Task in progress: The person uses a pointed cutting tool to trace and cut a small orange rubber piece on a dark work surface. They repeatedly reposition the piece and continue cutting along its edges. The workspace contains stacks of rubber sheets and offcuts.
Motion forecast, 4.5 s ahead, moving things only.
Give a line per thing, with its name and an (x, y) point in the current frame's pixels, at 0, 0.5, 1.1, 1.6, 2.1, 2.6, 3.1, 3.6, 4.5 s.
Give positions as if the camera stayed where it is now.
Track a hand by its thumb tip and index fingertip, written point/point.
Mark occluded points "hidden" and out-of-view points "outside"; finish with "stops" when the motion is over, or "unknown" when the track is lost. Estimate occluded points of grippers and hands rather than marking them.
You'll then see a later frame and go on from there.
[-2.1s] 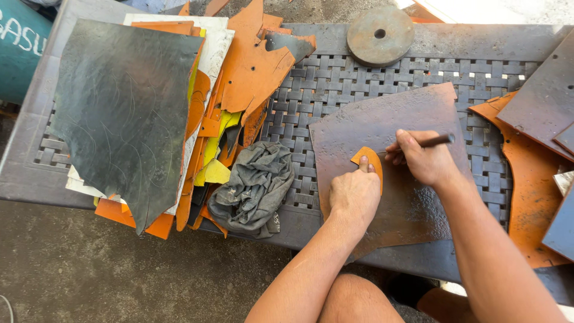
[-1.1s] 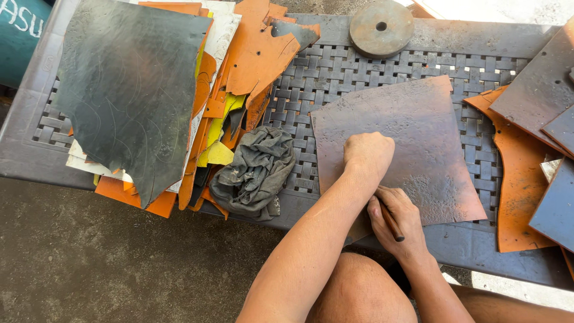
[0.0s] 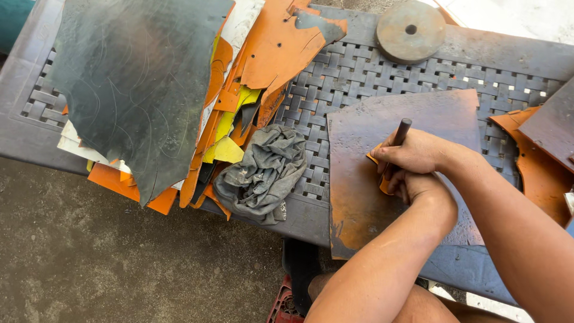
small curved orange rubber piece: (381, 175) (381, 174) (381, 177) (386, 172) (386, 171) (385, 170) (382, 166) (348, 201) (416, 173)
pointed awl with brown handle: (396, 145) (391, 145) (379, 138) (391, 119) (389, 119) (383, 117) (498, 163) (476, 200) (434, 202)
left hand: (413, 195)/(402, 188) (410, 194)/(400, 187) (406, 191)/(395, 185) (402, 190)/(393, 188) (401, 188)/(392, 186) (407, 189)/(397, 185) (400, 205)/(397, 205) (335, 223)/(328, 208) (406, 190)/(405, 162)
right hand: (372, 152)/(374, 163) (371, 157)/(377, 169) (354, 145)/(366, 147) (372, 118)/(378, 136) (370, 113)/(378, 136) (364, 114)/(377, 131) (476, 150)/(485, 146) (461, 190)/(500, 177) (405, 203)/(417, 178)

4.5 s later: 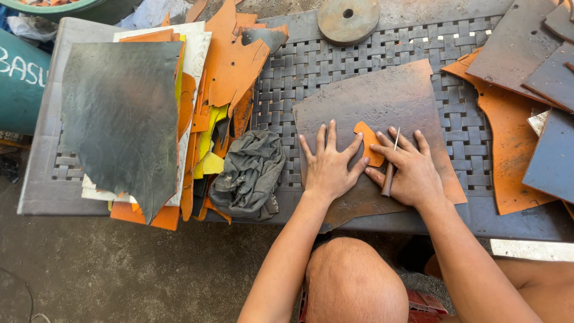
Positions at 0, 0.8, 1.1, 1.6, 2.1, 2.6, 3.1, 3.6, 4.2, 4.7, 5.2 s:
small curved orange rubber piece: (370, 144) (369, 142) (369, 142) (370, 143) (369, 143) (372, 141) (373, 140) (373, 140) (371, 143) (380, 157) (374, 159)
pointed awl with brown handle: (392, 165) (390, 165) (390, 164) (391, 164) (389, 165) (412, 159) (407, 108) (413, 137) (422, 182) (397, 190) (470, 178)
left hand: (365, 161)/(359, 136) (364, 157)/(361, 135) (356, 155)/(362, 135) (354, 154)/(361, 135) (356, 155)/(359, 133) (366, 148)/(366, 135) (366, 148)/(366, 137) (368, 147)/(366, 136) (364, 150)/(365, 149) (368, 145)/(370, 144) (372, 145)/(375, 145)
right hand: (367, 172)/(373, 148) (369, 166)/(374, 146) (370, 167)/(374, 146) (369, 167)/(374, 146) (368, 167)/(373, 147) (390, 135)/(390, 141) (386, 98)/(378, 115) (389, 123)/(387, 134) (403, 163)/(390, 169) (378, 171)/(373, 173) (441, 150)/(428, 152)

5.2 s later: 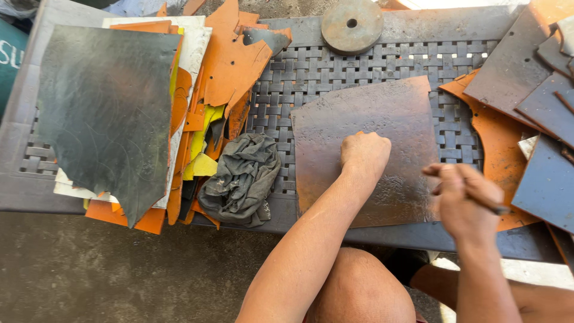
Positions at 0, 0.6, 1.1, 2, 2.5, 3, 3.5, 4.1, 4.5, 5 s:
small curved orange rubber piece: (374, 169) (367, 170) (366, 170) (366, 161) (366, 159) (350, 187) (333, 191) (335, 193) (328, 196) (338, 210)
pointed awl with brown handle: (472, 196) (365, 135) (362, 138) (357, 106) (383, 99) (462, 170) (428, 185) stops
left hand: (373, 155)/(375, 156) (398, 177)/(393, 175) (397, 177)/(391, 175) (394, 179)/(390, 176) (390, 179)/(385, 169) (353, 219)/(343, 198) (333, 219)/(322, 195) (332, 214)/(322, 193) (324, 213)/(318, 202) (320, 214)/(320, 208)
right hand: (444, 165)/(430, 167) (344, 140)/(355, 158) (344, 146)/(355, 160) (339, 113)/(354, 128) (362, 99)/(370, 117) (444, 151)/(451, 154) (416, 178)/(425, 169) (421, 180)/(426, 171) stops

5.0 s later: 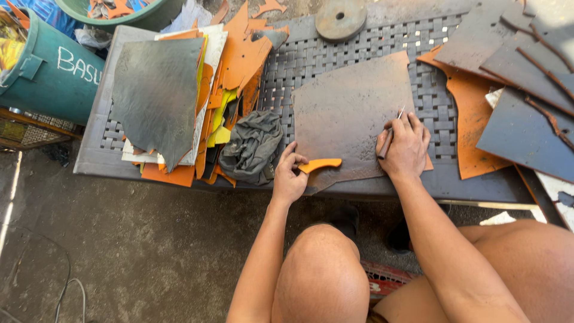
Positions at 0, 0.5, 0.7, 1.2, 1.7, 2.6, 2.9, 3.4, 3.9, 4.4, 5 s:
small curved orange rubber piece: (319, 164) (315, 164) (315, 166) (330, 143) (357, 117) (365, 111) stops
pointed awl with brown handle: (390, 136) (387, 137) (387, 137) (385, 141) (387, 129) (387, 128) (387, 128) (388, 130) (388, 131) (388, 130) (400, 72)
left hand: (305, 168)/(305, 163) (303, 174)/(301, 167) (305, 177)/(301, 167) (314, 144)/(325, 139) (352, 134)/(347, 110) (357, 126)/(358, 108) (358, 125)/(358, 106) (351, 125)/(360, 107) (350, 126)/(360, 108) (363, 130)/(362, 110) (360, 125)/(362, 119)
right hand: (385, 133)/(388, 126) (382, 131)/(385, 126) (381, 132)/(385, 127) (380, 135)/(383, 130) (369, 134)/(372, 114) (364, 136)/(370, 116) (365, 136)/(370, 116) (366, 138)/(371, 117) (365, 138)/(371, 119) (367, 136)/(372, 118) (384, 67)/(378, 85)

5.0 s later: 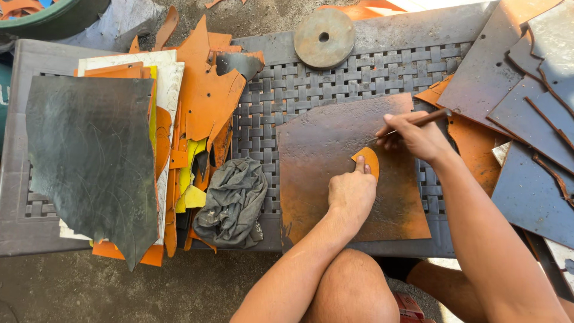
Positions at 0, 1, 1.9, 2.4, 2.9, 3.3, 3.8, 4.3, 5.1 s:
small curved orange rubber piece: (369, 161) (368, 158) hidden hidden (359, 156) (365, 180) (366, 182) (370, 179) (368, 175)
pointed awl with brown handle: (410, 125) (409, 162) (385, 244) (377, 236) (491, 198) (371, 149) (366, 151) (352, 146) (368, 118)
left hand: (362, 182)/(362, 169) (365, 176)/(362, 171) (375, 170)/(377, 168) (376, 173)/(381, 171) (385, 171)/(386, 170) (397, 196)/(388, 194) (393, 193)/(385, 191) (387, 188)/(383, 188) (389, 194)/(381, 192)
right hand: (390, 117)/(382, 136) (389, 145)/(385, 155) (370, 224)/(368, 210) (362, 216)/(365, 207) (467, 165)/(447, 165) (348, 158)/(357, 173) (349, 163)/(358, 176) (329, 150)/(346, 154) (347, 127)/(362, 136)

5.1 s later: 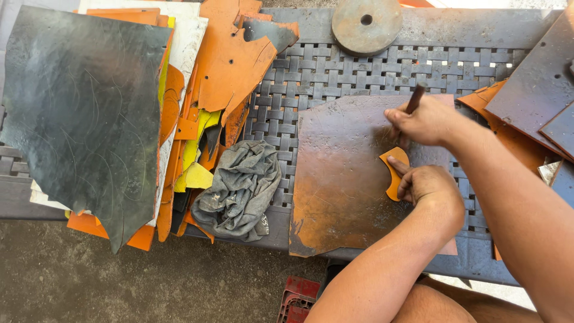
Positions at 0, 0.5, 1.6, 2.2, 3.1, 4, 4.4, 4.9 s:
small curved orange rubber piece: (395, 172) (396, 170) (391, 208) (438, 171) stops
pointed awl with brown handle: (410, 109) (498, 221) (475, 226) (455, 205) stops
left hand: (415, 196)/(406, 193) (407, 213)/(400, 208) (380, 226)/(375, 193) (428, 187)/(425, 156) (428, 187)/(426, 160) (409, 181)/(426, 157) (408, 179)/(427, 157) (425, 187)/(426, 157)
right hand: (385, 117)/(397, 129) (477, 196)/(481, 191) (460, 206)/(465, 194) (432, 201)/(442, 179) stops

